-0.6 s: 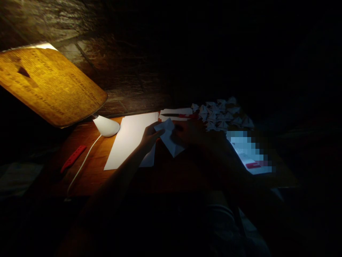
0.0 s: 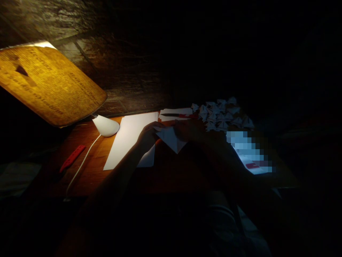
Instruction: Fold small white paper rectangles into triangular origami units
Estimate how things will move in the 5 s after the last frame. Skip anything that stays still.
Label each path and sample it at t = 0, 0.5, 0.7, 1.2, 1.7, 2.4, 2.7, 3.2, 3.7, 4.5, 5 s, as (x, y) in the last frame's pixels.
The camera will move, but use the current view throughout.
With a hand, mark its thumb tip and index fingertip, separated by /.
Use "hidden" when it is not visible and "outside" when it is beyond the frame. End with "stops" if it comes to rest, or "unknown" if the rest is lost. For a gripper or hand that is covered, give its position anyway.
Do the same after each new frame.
left hand: (160, 129)/(160, 129) (160, 124)/(164, 126) (167, 130)/(165, 131) (164, 124)/(158, 134) (167, 128)/(161, 135) (158, 121)/(152, 132) (152, 117)/(156, 126) (165, 128)/(161, 132) (164, 126)/(159, 132) (168, 130)/(165, 129) (168, 133)/(166, 130)
right hand: (170, 122)/(167, 130) (171, 129)/(173, 132) (169, 130)/(171, 132) (166, 133)/(174, 137) (164, 134)/(175, 138) (165, 131)/(173, 135) (165, 131)/(173, 135) (167, 129)/(173, 133) (164, 135)/(169, 132) (165, 129)/(168, 135) (165, 130)/(169, 136)

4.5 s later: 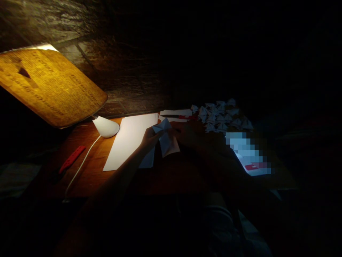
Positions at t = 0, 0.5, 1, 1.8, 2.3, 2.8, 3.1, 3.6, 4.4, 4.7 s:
small white folded origami paper: (167, 138) (166, 137) (163, 124) (166, 125) (165, 124) (165, 124) (165, 128) (162, 137) (163, 142) (165, 138)
left hand: (167, 131)/(165, 130) (168, 134)/(165, 130) (161, 127)/(160, 124) (161, 126)/(156, 124) (162, 128)/(160, 123) (162, 127)/(159, 125) (162, 127)/(159, 126) (167, 131)/(164, 132) (166, 132)/(164, 134) (165, 128)/(162, 131)
right hand: (165, 130)/(167, 136) (164, 130)/(168, 136) (170, 127)/(172, 130) (174, 124)/(173, 124) (169, 128)/(169, 122) (170, 126)/(168, 123) (172, 125)/(170, 125) (168, 130)/(168, 130) (164, 132)/(168, 133) (168, 129)/(171, 131)

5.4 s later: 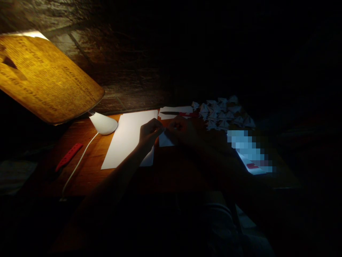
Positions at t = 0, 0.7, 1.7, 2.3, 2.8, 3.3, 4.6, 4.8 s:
small white folded origami paper: (166, 138) (166, 132) (166, 132) (172, 129) (167, 126) (168, 129) (165, 140) (166, 127)
left hand: (165, 128)/(161, 130) (159, 124)/(155, 129) (158, 125)/(153, 129) (163, 126)/(161, 118) (157, 119)/(159, 122) (159, 120)/(161, 123) (169, 134)/(166, 125) (158, 123)/(155, 119)
right hand: (166, 128)/(170, 130) (172, 121)/(174, 125) (170, 121)/(175, 126) (175, 118)/(178, 125) (176, 114)/(179, 121) (174, 116)/(179, 124) (169, 134)/(166, 132) (176, 125)/(174, 123)

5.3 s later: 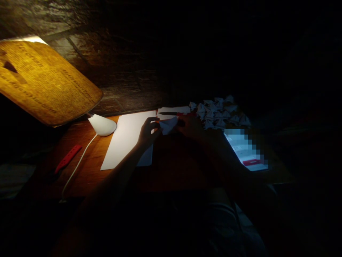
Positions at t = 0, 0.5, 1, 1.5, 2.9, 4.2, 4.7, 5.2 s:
small white folded origami paper: (168, 126) (167, 129) (166, 128) (166, 130) (166, 130) (165, 133) (166, 135) (167, 135)
left hand: (163, 129)/(159, 121) (163, 133)/(157, 134) (166, 134)/(159, 135) (165, 131)/(158, 133) (165, 135)/(159, 137) (164, 136)/(160, 138) (162, 135)/(164, 138) (165, 139)/(163, 138)
right hand: (176, 127)/(174, 125) (176, 129)/(174, 128) (172, 129)/(173, 126) (170, 132)/(170, 130) (170, 132)/(170, 131) (170, 138)/(170, 137) (173, 138)/(170, 138) (176, 136)/(171, 137)

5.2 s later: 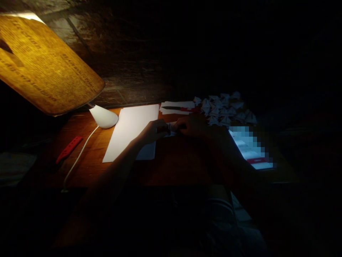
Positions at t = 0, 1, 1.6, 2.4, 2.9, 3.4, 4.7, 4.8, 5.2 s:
left hand: (168, 133)/(165, 132) (166, 133)/(168, 130) (165, 134)/(168, 127) (169, 134)/(168, 131) (167, 134)/(170, 131) (165, 133)/(168, 132) (166, 134)/(171, 133) stops
right hand: (179, 131)/(174, 132) (175, 129)/(172, 131) (172, 131)/(170, 129) (176, 134)/(171, 131) (175, 135)/(173, 131) (179, 128)/(178, 129) (172, 132)/(178, 125) (173, 131)/(177, 125) (171, 131)/(173, 126)

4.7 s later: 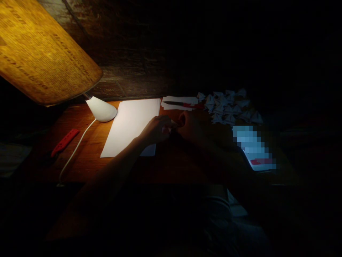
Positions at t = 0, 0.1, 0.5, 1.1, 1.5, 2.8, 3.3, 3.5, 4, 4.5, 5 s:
right hand: (173, 128)/(180, 121) (174, 128)/(179, 121) (172, 127)/(175, 122) (172, 128)/(174, 122) (179, 126)/(173, 126) (180, 130)/(175, 131) (177, 130)/(174, 131) (174, 129)/(172, 129) (175, 129)/(173, 128) (175, 130)/(172, 130) (178, 126)/(176, 121)

